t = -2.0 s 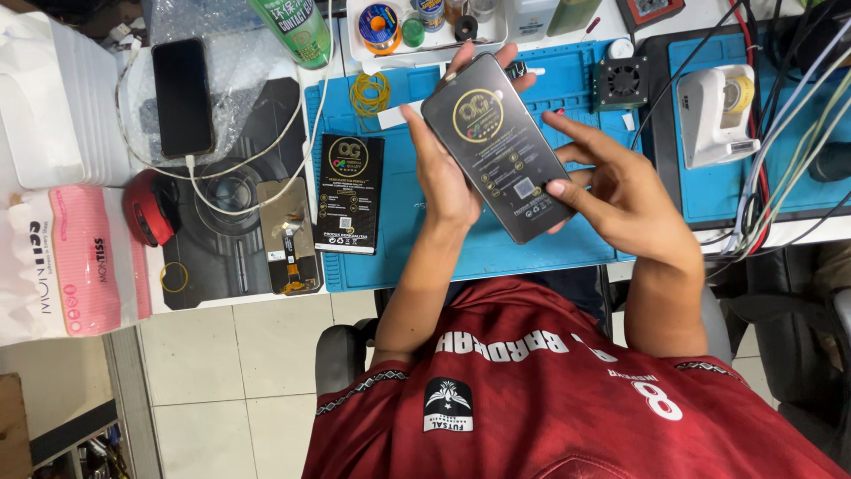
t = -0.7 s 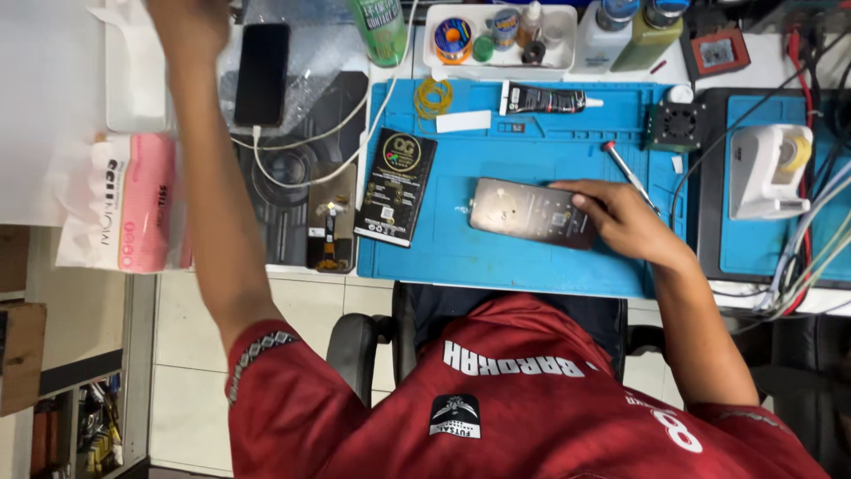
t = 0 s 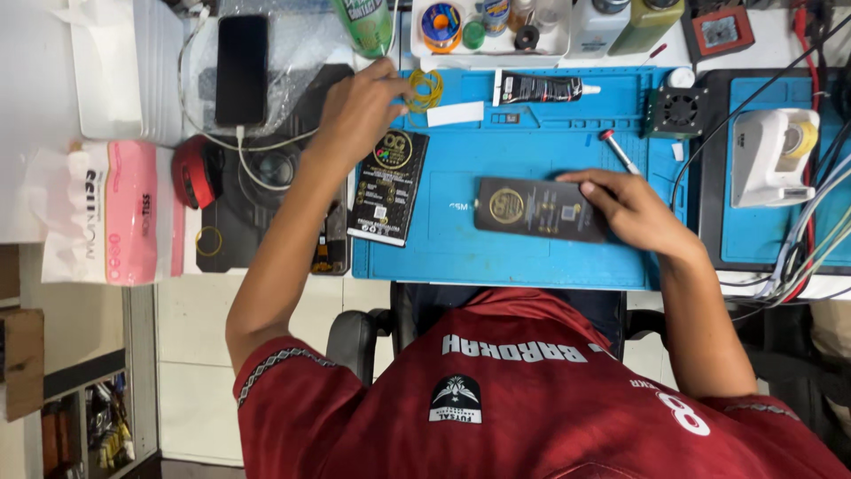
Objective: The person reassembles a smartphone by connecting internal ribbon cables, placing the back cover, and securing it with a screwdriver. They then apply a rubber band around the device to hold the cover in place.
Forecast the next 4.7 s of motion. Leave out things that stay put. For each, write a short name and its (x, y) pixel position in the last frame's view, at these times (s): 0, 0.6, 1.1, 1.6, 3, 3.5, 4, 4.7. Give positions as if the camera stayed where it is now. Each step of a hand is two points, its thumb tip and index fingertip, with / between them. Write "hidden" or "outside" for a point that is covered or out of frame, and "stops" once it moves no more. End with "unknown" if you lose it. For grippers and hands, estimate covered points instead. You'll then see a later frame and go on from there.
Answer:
smartphone with printed OG screen film: (540, 209) (537, 208) (549, 214) (549, 214) (576, 177) (579, 171) (548, 155) (537, 155)
yellow rubber band: hidden hidden (420, 108) (553, 158) (614, 145) (595, 149) (559, 156) (537, 150)
left hand: (399, 115)/(404, 103) (417, 110)/(412, 103) (425, 102)/(420, 91) (515, 165)/(495, 126) (558, 157)/(549, 127) (567, 158)/(560, 135) (532, 119)/(522, 96) (507, 119)/(503, 101)
right hand: (582, 188)/(561, 180) (557, 199)/(559, 174) (535, 198)/(538, 154) (557, 142)/(550, 117) (585, 162)/(631, 71) (566, 184)/(624, 94) (546, 224)/(570, 156) (552, 208)/(568, 174)

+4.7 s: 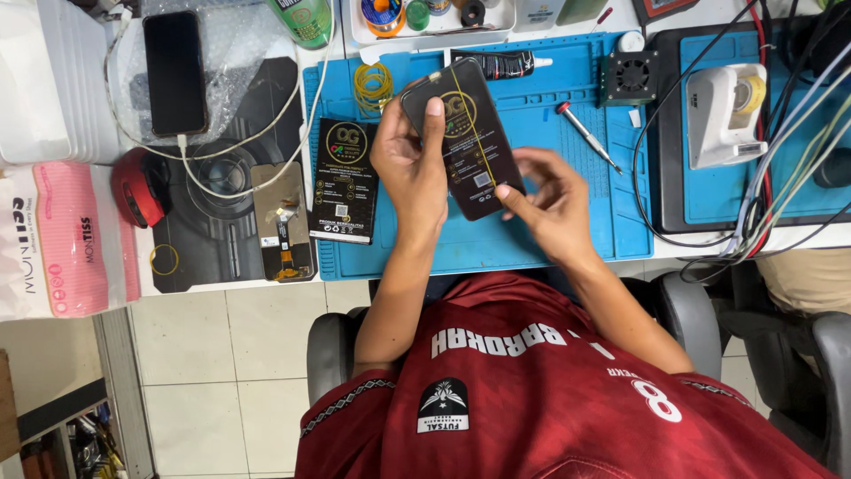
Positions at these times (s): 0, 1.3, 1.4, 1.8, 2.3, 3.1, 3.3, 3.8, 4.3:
smartphone with printed OG screen film: (465, 140) (443, 163) (447, 163) (454, 160) (457, 159) (466, 149) stops
yellow rubber band: (475, 132) (468, 160) (471, 160) (477, 158) (483, 157) (493, 147) (497, 145) stops
left hand: (437, 103)/(431, 84) (378, 141)/(465, 114) (384, 138)/(475, 128) (390, 138)/(480, 130) (388, 141)/(480, 135) (392, 130)/(487, 127) (394, 129)/(487, 123) stops
right hand: (499, 189)/(511, 153) (492, 250)/(496, 178) (495, 251)/(499, 177) (501, 250)/(506, 175) (498, 252)/(505, 175) (509, 244)/(516, 169) (513, 244)/(518, 169) (510, 248)/(520, 170) (505, 238)/(515, 170)

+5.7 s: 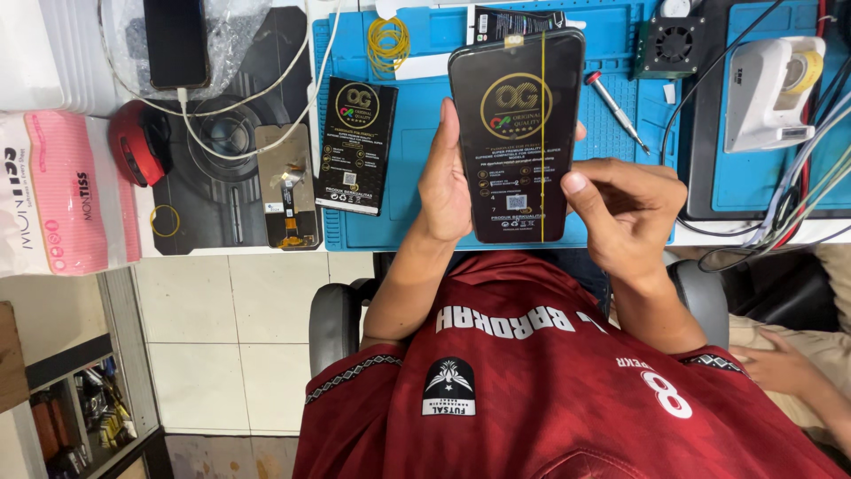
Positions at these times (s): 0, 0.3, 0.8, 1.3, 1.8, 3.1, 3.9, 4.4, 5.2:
smartphone with printed OG screen film: (516, 137) (522, 143) (536, 138) (534, 122) (532, 114) (539, 124) stops
yellow rubber band: (543, 137) (548, 142) (564, 135) (559, 121) (556, 113) (561, 123) stops
left hand: (442, 103)/(546, 110) (445, 107)/(550, 115) (460, 103)/(560, 115) (469, 75)/(570, 90) (475, 68)/(561, 83) (479, 73)/(572, 86) (480, 79)/(569, 83) (474, 80)/(566, 85) (472, 81)/(567, 88)
right hand: (569, 174)/(563, 172) (574, 176)/(570, 186) (586, 167)/(578, 174) (584, 148)/(568, 159) (583, 137)/(563, 146) (594, 139)/(564, 154) (557, 167)/(562, 153) (548, 168)/(554, 146) (550, 175)/(557, 149)

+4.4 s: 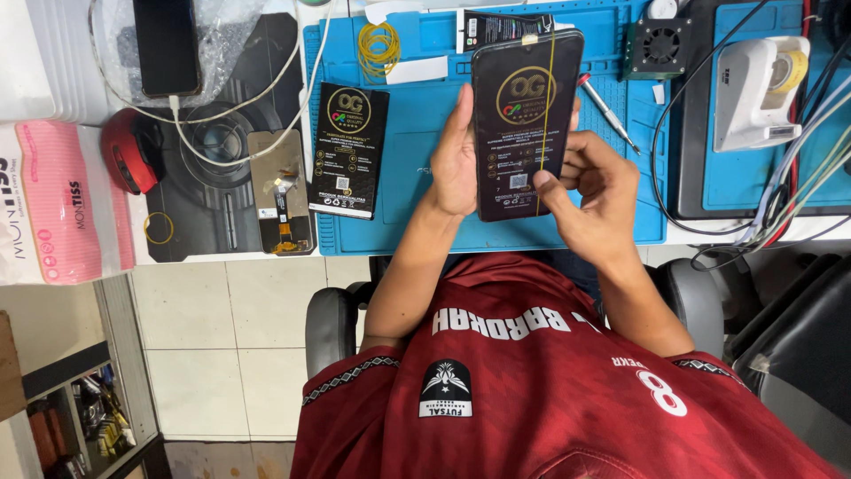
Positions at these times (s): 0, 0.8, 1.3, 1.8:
right hand: (537, 172)/(543, 150) (539, 179)/(545, 153) (536, 186)/(543, 152) (522, 213)/(540, 141)

